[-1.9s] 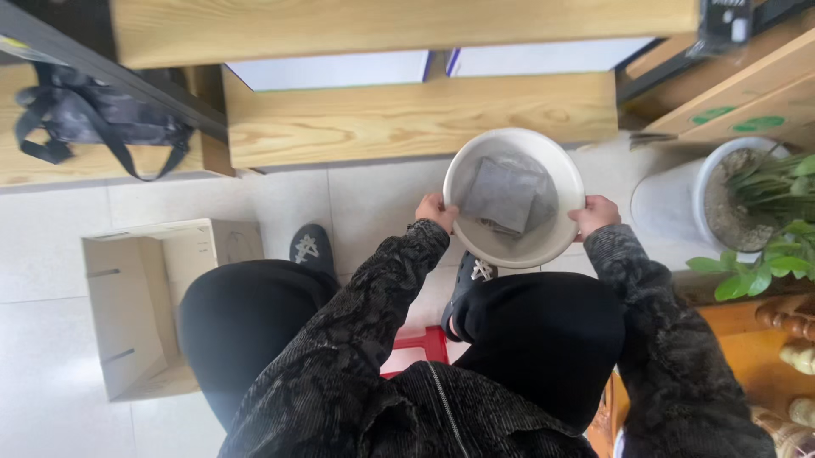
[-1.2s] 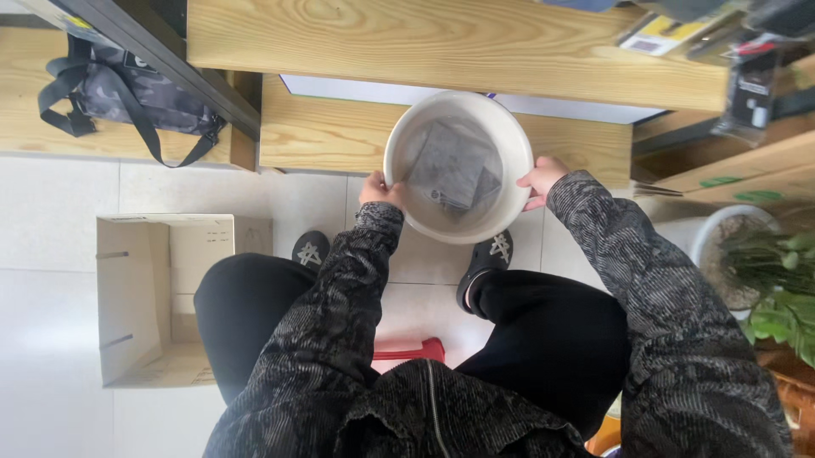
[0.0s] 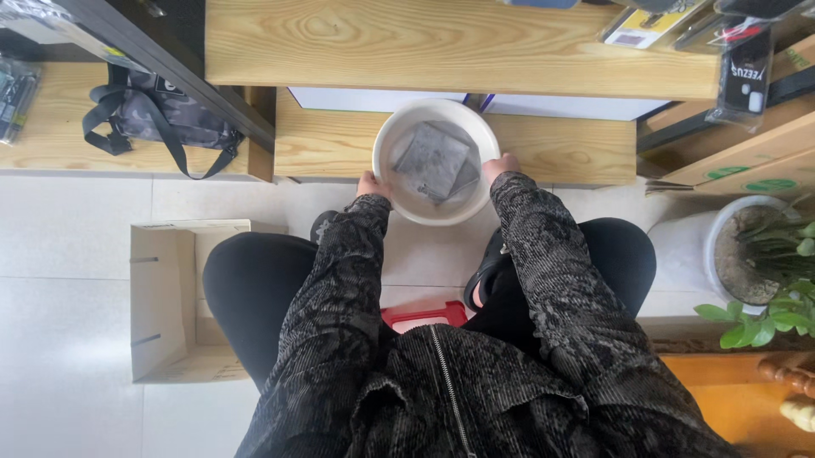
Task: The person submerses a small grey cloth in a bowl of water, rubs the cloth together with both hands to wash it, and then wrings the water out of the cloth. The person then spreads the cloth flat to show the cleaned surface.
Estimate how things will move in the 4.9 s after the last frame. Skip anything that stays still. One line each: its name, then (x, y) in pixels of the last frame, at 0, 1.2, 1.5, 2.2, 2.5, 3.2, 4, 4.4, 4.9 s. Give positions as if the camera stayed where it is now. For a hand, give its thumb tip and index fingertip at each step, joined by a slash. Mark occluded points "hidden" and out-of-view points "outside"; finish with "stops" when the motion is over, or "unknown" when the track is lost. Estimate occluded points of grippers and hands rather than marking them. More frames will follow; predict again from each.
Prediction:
white plastic bowl: (436, 163) (432, 115) (436, 73) (438, 59) (438, 51) (432, 44) (435, 51) stops
small grey cloth: (434, 163) (434, 163) (434, 163) (434, 163) (434, 163) (394, 27) (424, 50) (418, 50) (428, 54)
left hand: (388, 184)/(381, 181) (343, 145)/(335, 136) (349, 96)/(339, 87) (345, 57)/(341, 66) (347, 53)/(344, 62) (369, 71)/(335, 14) (432, 91)/(419, 72) (414, 91)/(419, 81) (408, 57)/(406, 67)
right hand: (488, 166)/(501, 158) (514, 128)/(521, 128) (520, 82)/(524, 86) (459, 88)/(488, 71) (452, 99)/(468, 84) (429, 77)/(412, 60) (447, 75)/(441, 73) (441, 83)/(436, 53) (456, 36)/(452, 43)

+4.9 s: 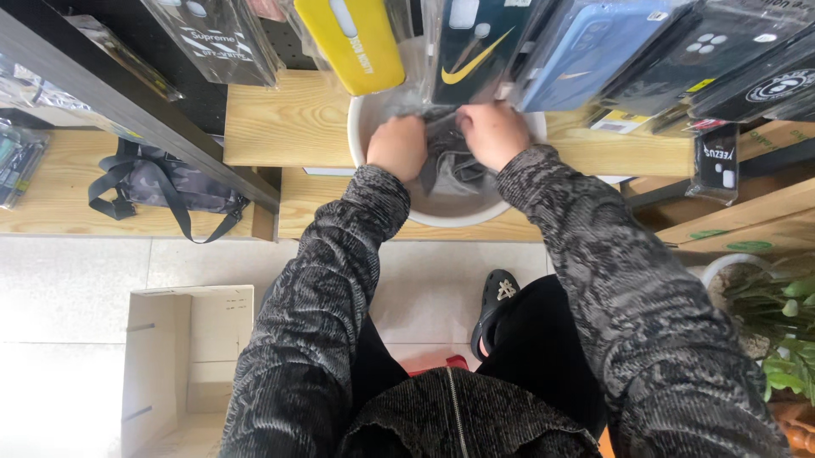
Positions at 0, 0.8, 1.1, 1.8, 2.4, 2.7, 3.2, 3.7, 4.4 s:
white plastic bowl: (447, 134) (447, 134) (447, 134) (447, 134) (449, 135) (451, 134) (451, 220) (448, 265) (432, 235)
small grey cloth: (450, 150) (453, 154) (452, 161) (431, 151) (429, 150) (429, 159) (410, 264) (423, 280) (420, 242)
left hand: (419, 134)/(417, 142) (426, 163)/(438, 147) (436, 165)/(429, 146) (408, 141)/(407, 136) (389, 164)/(336, 132) (408, 193)/(401, 177) (387, 273)/(388, 265) (389, 286)/(394, 285) (387, 271)/(381, 257)
right hand: (465, 120)/(461, 123) (475, 135)/(466, 130) (454, 132)/(470, 135) (445, 174)/(442, 165) (462, 164)/(458, 151) (455, 196)/(436, 164) (425, 278)/(422, 272) (431, 282)/(428, 280) (428, 253)/(422, 243)

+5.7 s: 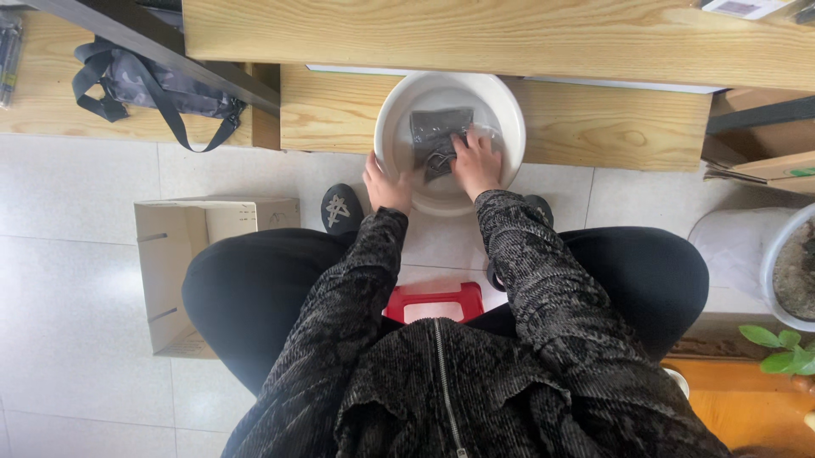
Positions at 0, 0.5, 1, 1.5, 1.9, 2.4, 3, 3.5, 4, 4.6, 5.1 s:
small grey cloth: (438, 140) (450, 133) (444, 131) (441, 150) (449, 130) (453, 147) (451, 153) (450, 156) (450, 146) (461, 172) (443, 145)
left hand: (403, 177)/(372, 156) (431, 151)/(438, 128) (433, 112)/(432, 123) (452, 123)/(454, 131) (400, 108)/(405, 114) (430, 165)/(433, 152) (430, 137)/(424, 139) (433, 149)/(438, 128) (437, 118)/(435, 127) (460, 123)/(467, 134) (436, 116)/(444, 127)
right hand: (454, 159)/(453, 135) (469, 128)/(459, 116) (453, 131)/(465, 129) (442, 121)/(438, 126) (500, 103)/(498, 111) (462, 156)/(486, 124) (461, 133)/(470, 120) (463, 158)/(466, 154) (470, 129)/(471, 126) (472, 103)/(464, 125) (446, 124)/(440, 140)

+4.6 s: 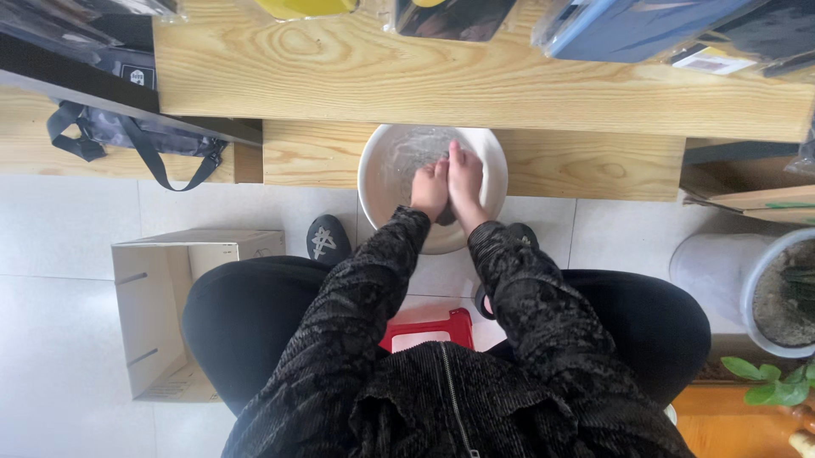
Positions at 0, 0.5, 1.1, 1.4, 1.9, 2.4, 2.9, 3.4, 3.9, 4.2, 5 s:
small grey cloth: (446, 207) (427, 179) (434, 165) (432, 163) (435, 174) (432, 169) (433, 207) (427, 160) (432, 155) (430, 177) (426, 181)
left hand: (443, 160)/(451, 169) (419, 150)/(428, 160) (415, 154)/(402, 139) (414, 188)/(417, 175) (422, 168)/(415, 172) (434, 146)/(438, 153) (435, 157)/(435, 167) (425, 174)/(406, 159) (415, 168)/(409, 144) (417, 172)/(409, 174) (423, 151)/(429, 161)
right hand: (454, 142)/(448, 161) (429, 161)/(424, 175) (457, 157)/(468, 156) (442, 187)/(439, 176) (444, 164)/(448, 158) (435, 157)/(426, 168) (446, 146)/(441, 161) (435, 171)/(443, 158) (444, 169)/(455, 155) (440, 171)/(448, 168) (434, 156)/(426, 164)

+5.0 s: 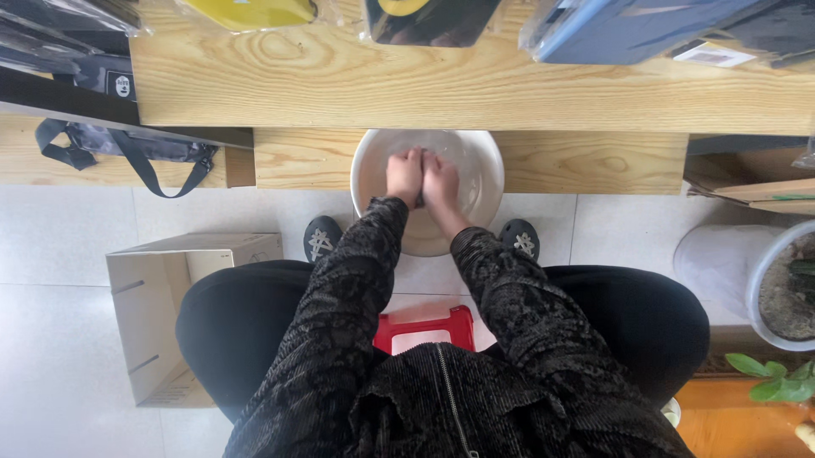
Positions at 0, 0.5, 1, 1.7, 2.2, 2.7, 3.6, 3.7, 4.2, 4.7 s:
small grey cloth: (422, 178) (438, 196) (425, 167) (433, 162) (419, 164) (436, 184) (425, 166) (424, 164) (427, 172) (432, 166)
left hand: (418, 147)/(425, 157) (433, 161)/(439, 169) (416, 168)/(399, 156) (412, 161)/(411, 158) (417, 149)/(422, 153) (435, 165)/(442, 170) (407, 170)/(397, 144) (405, 170)/(403, 139) (406, 175)/(403, 150) (428, 141)/(432, 144)
right hand: (430, 152)/(422, 160) (441, 143)/(436, 153) (441, 157)/(452, 151) (446, 156)/(454, 150) (430, 150)/(422, 160) (448, 142)/(444, 155) (439, 167)/(439, 150) (433, 178)/(428, 160) (442, 177)/(447, 150) (440, 145)/(435, 157)

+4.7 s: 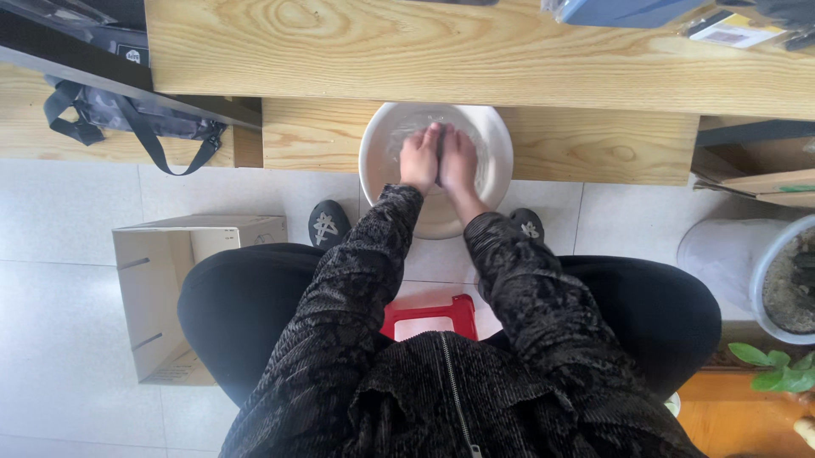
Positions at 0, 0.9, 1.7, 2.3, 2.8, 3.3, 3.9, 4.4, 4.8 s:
small grey cloth: (439, 148) (432, 155) (430, 136) (433, 157) (441, 148) (453, 158) (445, 162) (447, 142) (442, 146)
left hand: (436, 121)/(439, 127) (420, 128)/(415, 141) (429, 161)/(413, 138) (404, 145)/(410, 133) (390, 138)/(401, 120) (406, 136)/(407, 133) (461, 146)/(457, 143) (434, 138)/(442, 124) (451, 160)/(450, 123)
right hand: (448, 126)/(442, 140) (439, 130)/(448, 137) (438, 145)/(443, 142) (451, 157)/(454, 147) (485, 145)/(482, 134) (509, 142)/(519, 147) (451, 163)/(450, 131) (469, 151)/(464, 112) (470, 148)/(453, 112)

